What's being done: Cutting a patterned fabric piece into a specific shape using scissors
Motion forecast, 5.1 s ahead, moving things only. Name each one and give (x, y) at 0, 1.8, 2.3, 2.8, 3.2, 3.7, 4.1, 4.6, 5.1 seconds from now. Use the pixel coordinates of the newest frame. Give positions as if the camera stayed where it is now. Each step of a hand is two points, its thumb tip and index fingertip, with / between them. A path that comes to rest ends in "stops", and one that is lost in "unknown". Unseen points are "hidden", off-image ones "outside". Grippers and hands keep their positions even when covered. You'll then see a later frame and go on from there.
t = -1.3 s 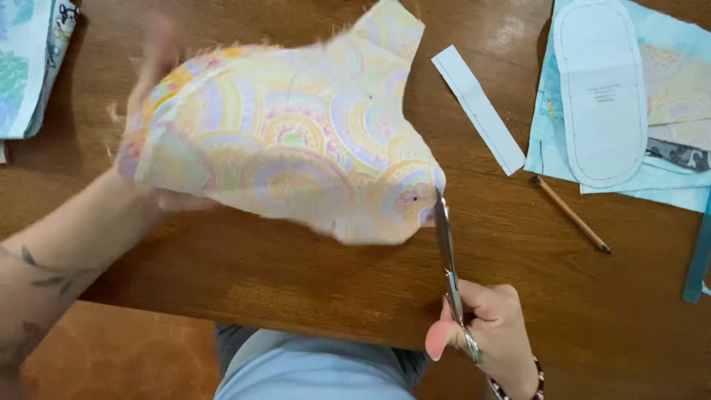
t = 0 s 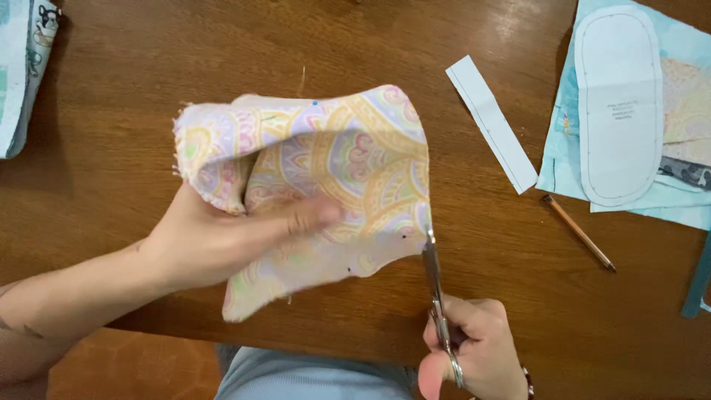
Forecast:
pastel paisley fabric piece: (322, 178) (306, 194) (302, 191) (318, 205) (332, 210) (332, 213) (331, 217) (345, 261) (347, 251)
metal scissors: (438, 306) (433, 301) (432, 301) (435, 308) (436, 300) (440, 300) (506, 299) (542, 285) (541, 294)
left hand: (336, 211)/(342, 160) (277, 206)/(349, 253) (296, 221)/(336, 220) (352, 279)/(355, 198) (361, 282)/(345, 203) (361, 286)/(347, 208) (357, 289)/(359, 219) (207, 341)/(324, 288) (350, 225)/(365, 208)
right hand: (430, 382)/(445, 348) (420, 376)/(429, 346) (398, 360)/(430, 347) (448, 396)/(420, 350) (436, 385)/(418, 353) (416, 377)/(425, 357) (464, 372)/(437, 322) (412, 296)/(467, 293) (413, 283)/(466, 286)

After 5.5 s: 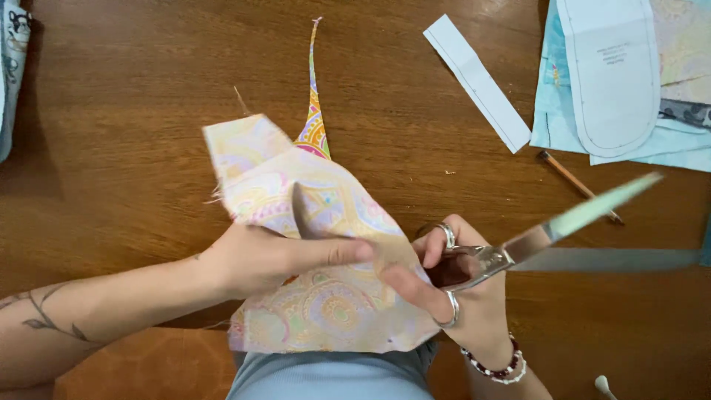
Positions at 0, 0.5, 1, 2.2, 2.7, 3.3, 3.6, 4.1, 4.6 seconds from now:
pastel paisley fabric piece: (322, 244) (305, 226) (305, 231) (303, 226) (301, 224) (302, 215) (308, 218) (316, 217) (311, 221)
metal scissors: (500, 258) (439, 293) (430, 276) (444, 293) (443, 294) (442, 311) (430, 289) stops
left hand: (368, 253)/(381, 239) (358, 243)/(384, 237) (355, 250)/(373, 243) (344, 250)/(367, 225) (347, 247)/(367, 227) (325, 212)/(338, 189) (341, 234)/(355, 219) (343, 228)/(355, 195) (341, 231)/(362, 187)
right hand: (389, 280)/(436, 267) (449, 390)/(431, 293) (415, 368)/(480, 300) (440, 374)/(476, 317) (431, 368)/(477, 319) (444, 382)/(435, 323) (441, 374)/(426, 313) (424, 366)/(408, 297) (424, 367)/(452, 323)

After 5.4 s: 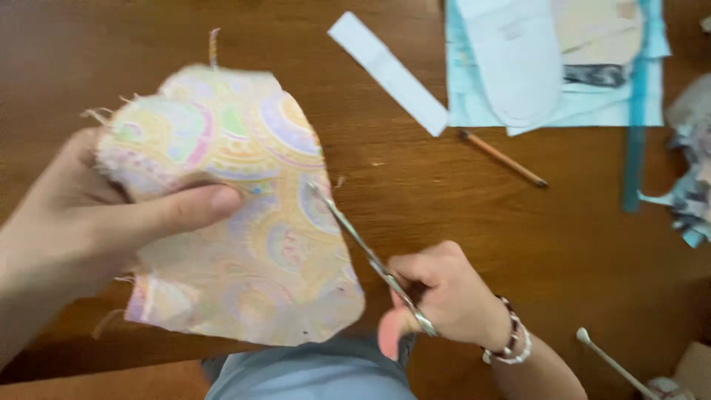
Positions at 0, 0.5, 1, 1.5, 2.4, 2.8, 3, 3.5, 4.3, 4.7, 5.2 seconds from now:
pastel paisley fabric piece: (239, 217) (298, 217) (268, 204) (225, 210) (182, 230) (160, 282) (158, 290) (145, 298) (123, 308) (129, 309) (133, 319)
metal scissors: (380, 269) (394, 263) (388, 268) (390, 272) (400, 273) (376, 284) (368, 284) (369, 287) (373, 292) (381, 294) (349, 296)
left hand: (237, 207)/(253, 178) (309, 208)/(325, 187) (293, 203)/(314, 174) (266, 208)/(293, 173) (246, 188)/(219, 26) (232, 266)/(294, 194) (243, 285)/(305, 215) (227, 298)/(294, 226) (211, 299)/(290, 246) (211, 303)/(292, 249) (219, 315)/(305, 268)
right hand: (391, 346)/(416, 305) (411, 352)/(384, 294) (392, 351)/(396, 304) (388, 349)/(409, 313) (397, 343)/(421, 318) (389, 362)/(398, 323) (378, 369)/(389, 318) (379, 373)/(402, 325) (379, 373)/(415, 327) (389, 377)/(429, 322) (365, 380)/(397, 337)

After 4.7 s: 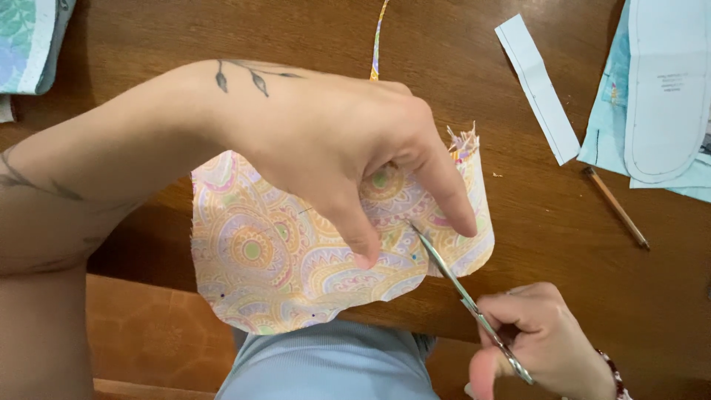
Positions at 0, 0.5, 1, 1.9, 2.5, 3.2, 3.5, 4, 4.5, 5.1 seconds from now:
pastel paisley fabric piece: (328, 247) (320, 257) (305, 259) (425, 109) (466, 45) (440, 118) (452, 126) (426, 112) (413, 114) (403, 118)
metal scissors: (469, 302) (451, 295) (448, 302) (524, 206) (516, 187) (514, 220) (515, 224) (503, 238) (507, 246) (510, 251)
left hand: (368, 263)/(468, 235) (365, 278)/(467, 257) (350, 281)/(448, 267) (534, 398)/(470, 339) (367, 30)/(398, 19) (436, 210)/(442, 161) (451, 223)/(465, 178) (424, 230)/(430, 179) (406, 233)/(425, 201) (392, 238)/(413, 213)
right hand: (469, 388)/(515, 346) (480, 387)/(484, 351) (466, 388)/(501, 345) (510, 268)/(522, 295) (487, 256)/(517, 271) (557, 330)/(477, 283) (549, 326)/(486, 284) (512, 321)/(502, 286) (524, 341)/(518, 301) (522, 348)/(539, 306)

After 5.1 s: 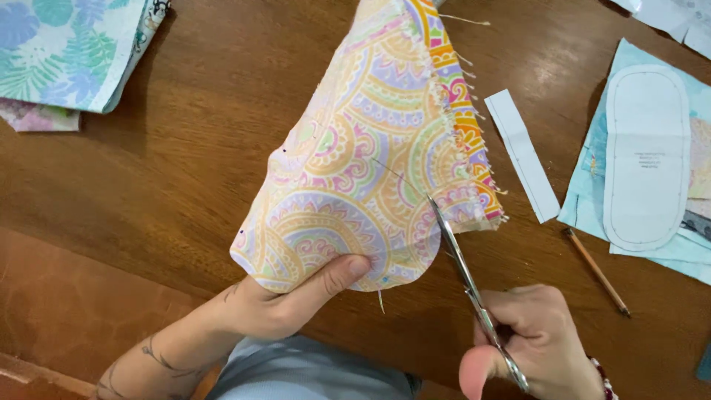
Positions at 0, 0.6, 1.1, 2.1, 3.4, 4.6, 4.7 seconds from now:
pastel paisley fabric piece: (372, 167) (373, 190) (369, 206) (339, 223) (345, 177) (372, 187) (373, 186)
metal scissors: (472, 293) (469, 306) (459, 309) (461, 301) (445, 289) stops
left hand: (359, 264)/(381, 245) (356, 282)/(373, 273) (349, 300)/(365, 289) (296, 288)/(329, 212) (327, 251)/(344, 221) (327, 239)/(342, 199) (324, 238)/(339, 198)
right hand: (469, 384)/(497, 350) (496, 393)/(489, 360) outside/(479, 360) (442, 382)/(500, 349) (435, 373)/(467, 347) (440, 371)/(452, 342) (437, 373)/(458, 343)

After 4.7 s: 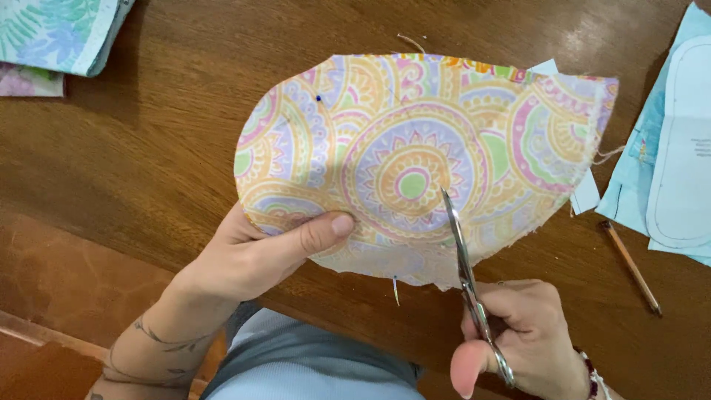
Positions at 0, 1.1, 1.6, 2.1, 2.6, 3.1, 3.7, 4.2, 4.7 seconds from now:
pastel paisley fabric piece: (409, 172) (419, 197) (414, 192) (394, 194) (412, 224) (404, 220) (426, 250) (407, 242) (396, 237)
metal scissors: (470, 289) (478, 286) (478, 280) (477, 280) (494, 292) (489, 277) (490, 273) (485, 268) (484, 265)
left hand: (344, 228)/(363, 183) (377, 250)/(408, 217) (377, 247)/(409, 210) (377, 247)/(408, 211) (398, 277)/(432, 257) (391, 277)/(422, 245) (457, 213)/(468, 207) (432, 207)/(448, 200) (426, 202)/(441, 201)
right hand: (464, 378)/(484, 342) (477, 369)/(481, 339) (459, 365)/(477, 334) (448, 355)/(482, 334) (488, 367)/(491, 336) (471, 360)/(501, 340) (491, 364)/(496, 323) (481, 360)/(502, 324) (478, 354)/(518, 323)

